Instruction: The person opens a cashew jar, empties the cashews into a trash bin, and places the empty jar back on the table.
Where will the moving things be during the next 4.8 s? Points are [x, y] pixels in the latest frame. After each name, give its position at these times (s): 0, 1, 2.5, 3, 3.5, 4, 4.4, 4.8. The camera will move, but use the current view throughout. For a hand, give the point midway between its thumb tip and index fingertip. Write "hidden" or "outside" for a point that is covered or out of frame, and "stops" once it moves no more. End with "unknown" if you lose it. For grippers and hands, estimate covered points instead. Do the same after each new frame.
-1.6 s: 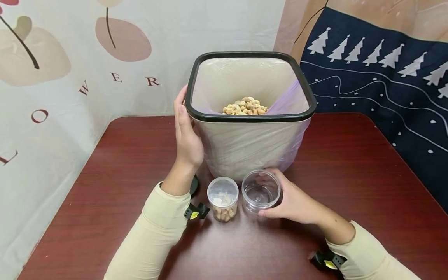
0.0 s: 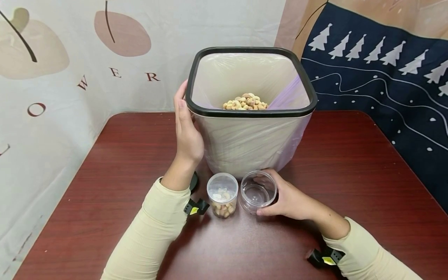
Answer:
left hand: [179, 89] [170, 88] [214, 151] [243, 183] [240, 197] [234, 197] [231, 199] [231, 201]

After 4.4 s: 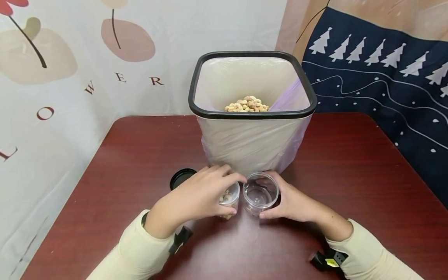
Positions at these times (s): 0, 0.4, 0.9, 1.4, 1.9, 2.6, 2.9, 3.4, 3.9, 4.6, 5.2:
empty clear plastic jar: [260, 194] [261, 195] [268, 184] stops
clear jar of cashews: [228, 202] [228, 203] [228, 205] [229, 204] [231, 206] [242, 211] [247, 213] [254, 215] [262, 225] [274, 243] [270, 239]
clear plastic lid: [229, 191] [229, 192] [229, 193] [226, 192] [226, 193] [240, 196] [242, 197] [247, 201] [248, 204] [251, 220] [252, 221]
left hand: [233, 199] [233, 201] [234, 201] [233, 199] [235, 199] [251, 201] [256, 203] [262, 206] [266, 207] [270, 220] [267, 219]
right hand: [252, 196] [253, 194] [258, 191] [271, 192] [269, 192] [254, 197] [246, 204] [237, 219] [248, 232] [259, 244] [254, 244]

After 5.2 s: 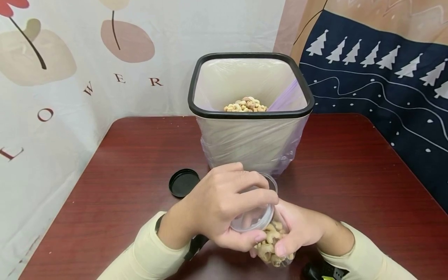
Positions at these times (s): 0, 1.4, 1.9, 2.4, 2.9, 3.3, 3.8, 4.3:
clear jar of cashews: [269, 236] [263, 232] [265, 230] [274, 243] [266, 236] [264, 235] [262, 219] [260, 211]
clear plastic lid: [253, 215] [250, 208] [251, 207] [256, 222] [254, 219] [252, 218] [250, 206] [250, 200]
left hand: [267, 216] [262, 207] [264, 207] [273, 229] [269, 222] [266, 221] [262, 207] [261, 198]
right hand: [254, 242] [245, 237] [247, 235] [259, 245] [252, 248] [248, 243] [239, 224] [237, 212]

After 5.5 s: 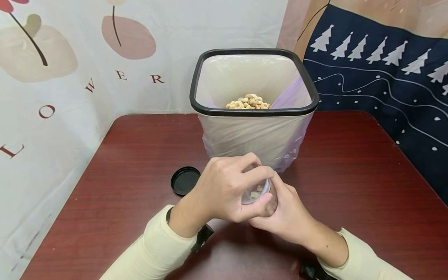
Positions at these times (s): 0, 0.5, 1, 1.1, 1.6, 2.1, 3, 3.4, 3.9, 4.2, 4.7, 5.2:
clear jar of cashews: [263, 201] [264, 197] [265, 196] [266, 196] [264, 198] [266, 221] [273, 228] [272, 219] [269, 210] [268, 208] [268, 203] [268, 200]
clear plastic lid: [253, 190] [255, 185] [255, 184] [256, 184] [256, 183] [258, 203] [261, 213] hidden hidden hidden hidden hidden
left hand: [263, 184] [262, 178] [265, 178] [267, 180] [267, 186] [281, 226] [271, 222] [269, 209] [265, 197] [263, 194] [263, 187] [262, 184]
right hand: [246, 194] [249, 191] [249, 192] [249, 192] [246, 196] [248, 225] [257, 239] [247, 229] [244, 213] [243, 206] [244, 198] [247, 197]

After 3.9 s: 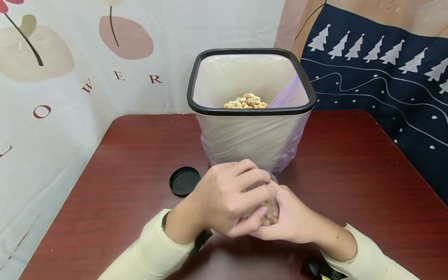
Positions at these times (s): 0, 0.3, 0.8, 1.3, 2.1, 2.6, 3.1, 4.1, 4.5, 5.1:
clear jar of cashews: [267, 209] [266, 207] [266, 203] [266, 200] [265, 198] [265, 203] [270, 217] [267, 206] [267, 200] [266, 198]
clear plastic lid: hidden hidden hidden hidden [255, 189] [256, 193] [258, 208] [255, 198] [254, 191] [253, 189]
left hand: [263, 197] [261, 193] [260, 186] [260, 183] [263, 185] [270, 199] [274, 214] [267, 195] [263, 184] [263, 182]
right hand: [242, 213] [241, 206] [242, 198] [245, 196] [247, 195] [247, 207] [250, 224] [246, 210] [245, 200] [246, 198]

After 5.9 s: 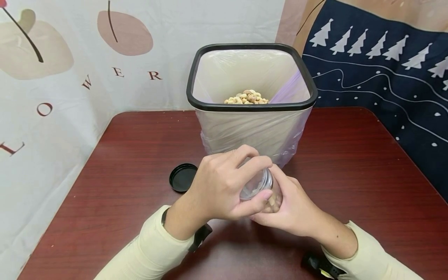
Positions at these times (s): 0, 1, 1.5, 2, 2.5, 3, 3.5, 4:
clear jar of cashews: [266, 194] [267, 191] [266, 189] [265, 187] [264, 183] [266, 179] [272, 174] [272, 173]
clear plastic lid: [252, 184] [252, 181] [248, 177] [244, 167] [229, 155] [223, 163] [229, 173] [232, 178]
left hand: [263, 175] [262, 173] [257, 170] [244, 158] [228, 153] [225, 160] [233, 173] [235, 180]
right hand: [246, 194] [246, 192] [247, 189] [246, 187] [247, 186] [249, 182] [254, 179] [256, 176]

